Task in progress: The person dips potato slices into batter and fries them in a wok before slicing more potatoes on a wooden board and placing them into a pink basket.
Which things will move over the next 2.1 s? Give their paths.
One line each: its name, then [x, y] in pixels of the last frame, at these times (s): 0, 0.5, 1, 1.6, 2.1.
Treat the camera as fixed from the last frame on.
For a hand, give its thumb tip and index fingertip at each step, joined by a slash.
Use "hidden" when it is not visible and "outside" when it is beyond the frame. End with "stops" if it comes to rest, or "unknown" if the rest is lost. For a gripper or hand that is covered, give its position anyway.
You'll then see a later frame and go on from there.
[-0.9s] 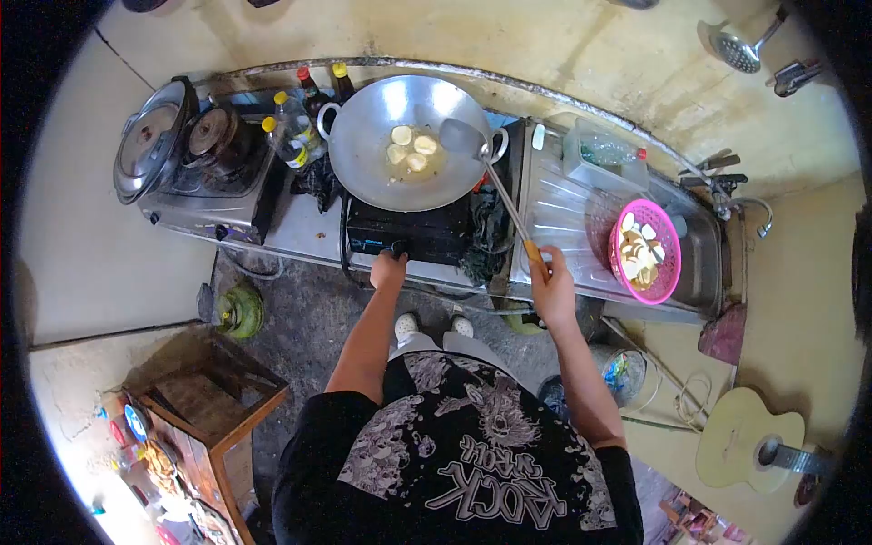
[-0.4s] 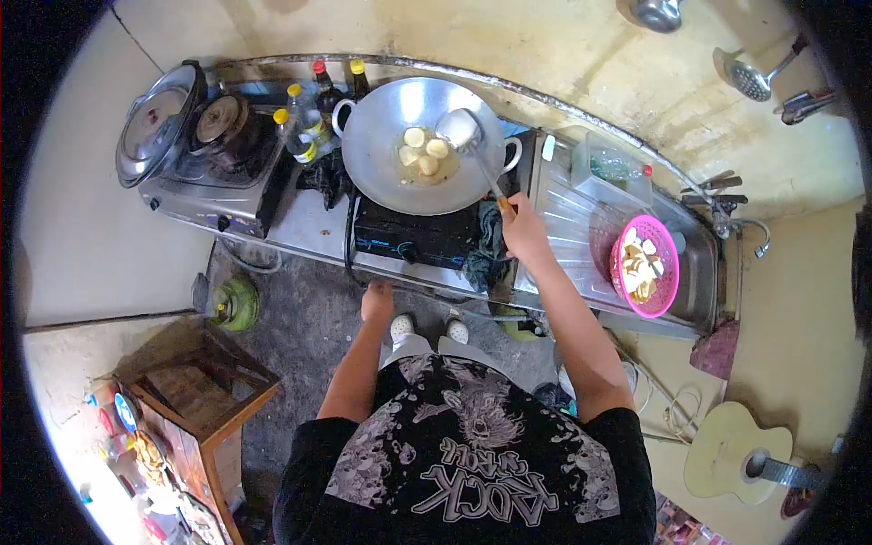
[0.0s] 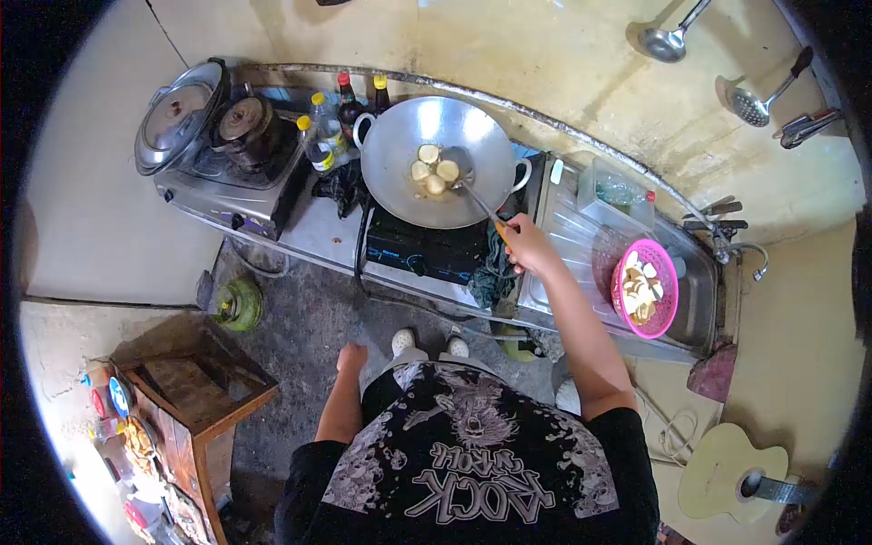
metal spatula with wooden handle: [485, 208] [469, 204] [480, 212] [474, 219] [469, 236]
round potato slice: [447, 170] [430, 173] [431, 176] [427, 181] [411, 209]
round potato slice: [429, 154] [413, 157] [416, 160] [403, 158] [404, 161]
round potato slice: [420, 170] [407, 176] [410, 179] [393, 182] [391, 186]
round potato slice: [435, 184] [422, 190] [424, 191] [422, 199] [427, 212]
left hand: [362, 349]/[357, 348] [366, 354]/[361, 354] [361, 363]/[357, 362] [365, 375]/[361, 375] [361, 374]/[357, 376]
right hand: [504, 228]/[507, 227] [491, 235]/[492, 231] [501, 228]/[502, 230] [511, 247]/[510, 245] [519, 299]/[518, 276]

